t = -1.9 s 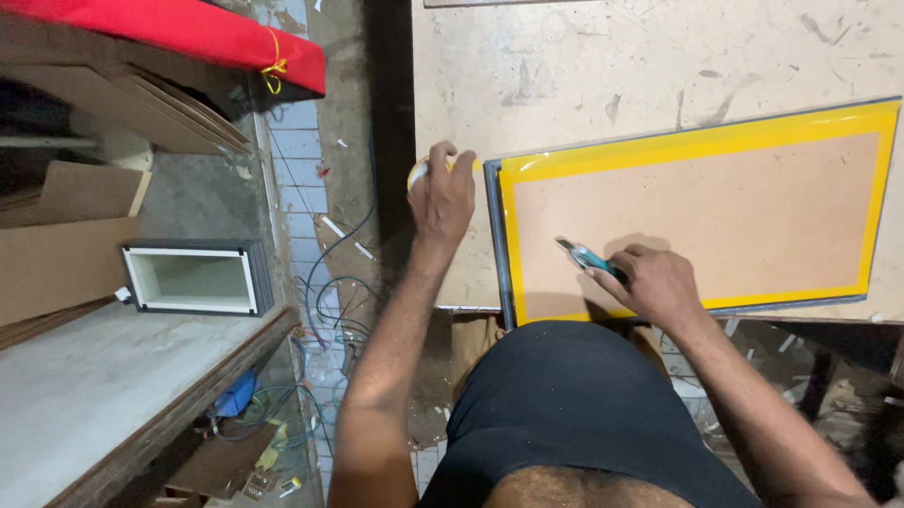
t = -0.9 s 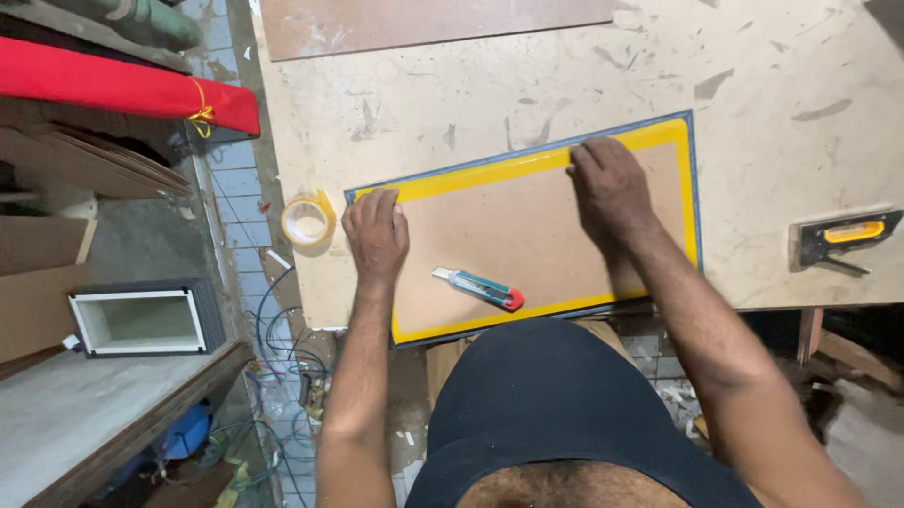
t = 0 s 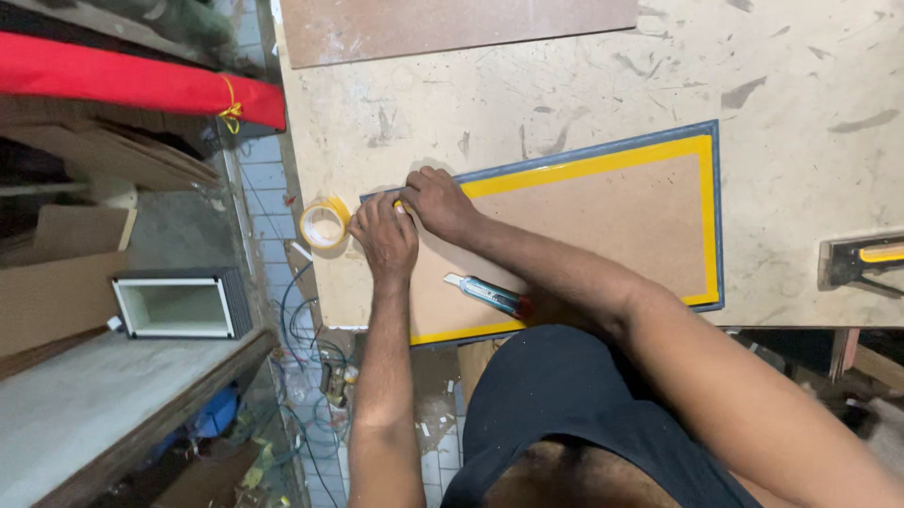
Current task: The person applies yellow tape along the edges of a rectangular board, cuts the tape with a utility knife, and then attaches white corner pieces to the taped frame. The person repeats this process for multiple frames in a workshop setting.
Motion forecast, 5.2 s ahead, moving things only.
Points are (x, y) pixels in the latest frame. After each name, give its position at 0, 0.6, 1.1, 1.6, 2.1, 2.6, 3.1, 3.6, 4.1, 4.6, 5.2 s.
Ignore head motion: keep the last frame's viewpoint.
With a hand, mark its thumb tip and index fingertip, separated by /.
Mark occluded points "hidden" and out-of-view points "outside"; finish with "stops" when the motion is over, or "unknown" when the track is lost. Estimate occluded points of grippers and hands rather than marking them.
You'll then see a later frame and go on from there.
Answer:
yellow-taped rectangular frame: (551, 237) (551, 237) (551, 237) (538, 204) (556, 230) (633, 187) (636, 185) (612, 180) (564, 243) (510, 218) (485, 211)
teal and red utility knife: (489, 295) (489, 295) (630, 180) (748, 107) stops
black and yellow staple gun: (867, 262) (867, 262) (867, 262) (867, 262) (867, 262) (867, 262) (867, 262) (867, 262) (867, 262) (867, 262) (863, 220)
white paper corner piece: hidden hidden hidden outside outside outside (887, 124) (903, 140) (814, 290) (696, 237) (698, 224)
left hand: (402, 209)/(394, 193) (483, 252)/(460, 216) (682, 240)/(661, 181) (577, 288)/(586, 251) (587, 297)/(608, 267) (860, 175)/(882, 136) outside (897, 172)/outside (610, 320)/(642, 263) (578, 296)/(588, 246) (687, 246)/(688, 225)
right hand: (411, 207)/(410, 199) (812, 137)/(817, 131) (810, 314)/(794, 324) outside outside outside (872, 140)/(903, 127) (900, 157)/outside (822, 304)/(848, 287) (716, 249)/(709, 239) (800, 258)/(847, 210)

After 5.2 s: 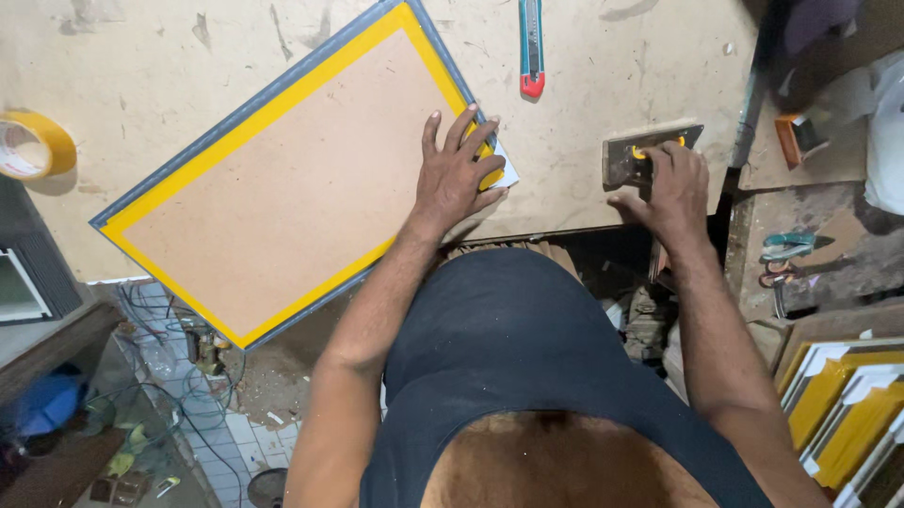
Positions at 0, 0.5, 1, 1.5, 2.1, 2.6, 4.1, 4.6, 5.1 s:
yellow-taped rectangular frame: (304, 169) (304, 169) (304, 169) (304, 169) (224, 353) (341, 310) outside (390, 474) (325, 240)
black and yellow staple gun: (650, 155) (532, 201) (529, 199) (592, 172) (644, 175) stops
white paper corner piece: (507, 172) (504, 175) (505, 173) (495, 175) (536, 179) (623, 188) hidden (474, 176) outside
white paper corner piece: hidden hidden hidden hidden (884, 24) (893, 15) hidden hidden (571, 450)
left hand: (498, 197)/(494, 175) (497, 197)/(494, 173) (496, 199)/(498, 172) (258, 229)/(198, 233) (187, 451)/(109, 451) (339, 402)/(256, 407) unknown
right hand: (604, 198)/(637, 146) (529, 210)/(547, 203) (520, 207)/(543, 205) (548, 189)/(581, 163) (470, 180)/(450, 161) (746, 33)/(763, 30) (585, 436)/(726, 418) outside (530, 281)/(518, 274)

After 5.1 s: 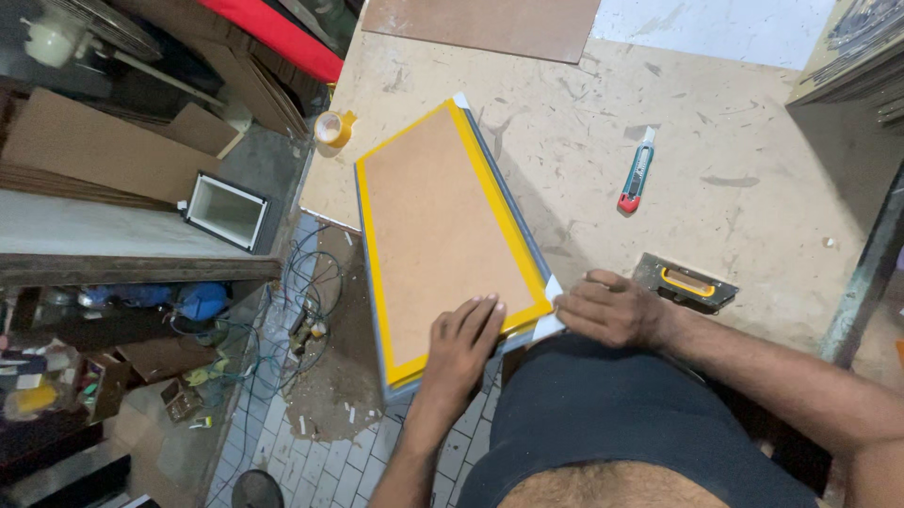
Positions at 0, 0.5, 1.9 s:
yellow-taped rectangular frame: (445, 240) (449, 216) (457, 248)
black and yellow staple gun: (685, 285) (685, 285) (581, 304)
white paper corner piece: (460, 100) (436, 85) hidden
white paper corner piece: (549, 313) (569, 277) (539, 277)
left hand: (485, 347)/(500, 307) (571, 315)/(575, 271) (567, 311)/(564, 289)
right hand: (571, 322)/(564, 310) (599, 293)/(584, 283) (587, 314)/(610, 315)

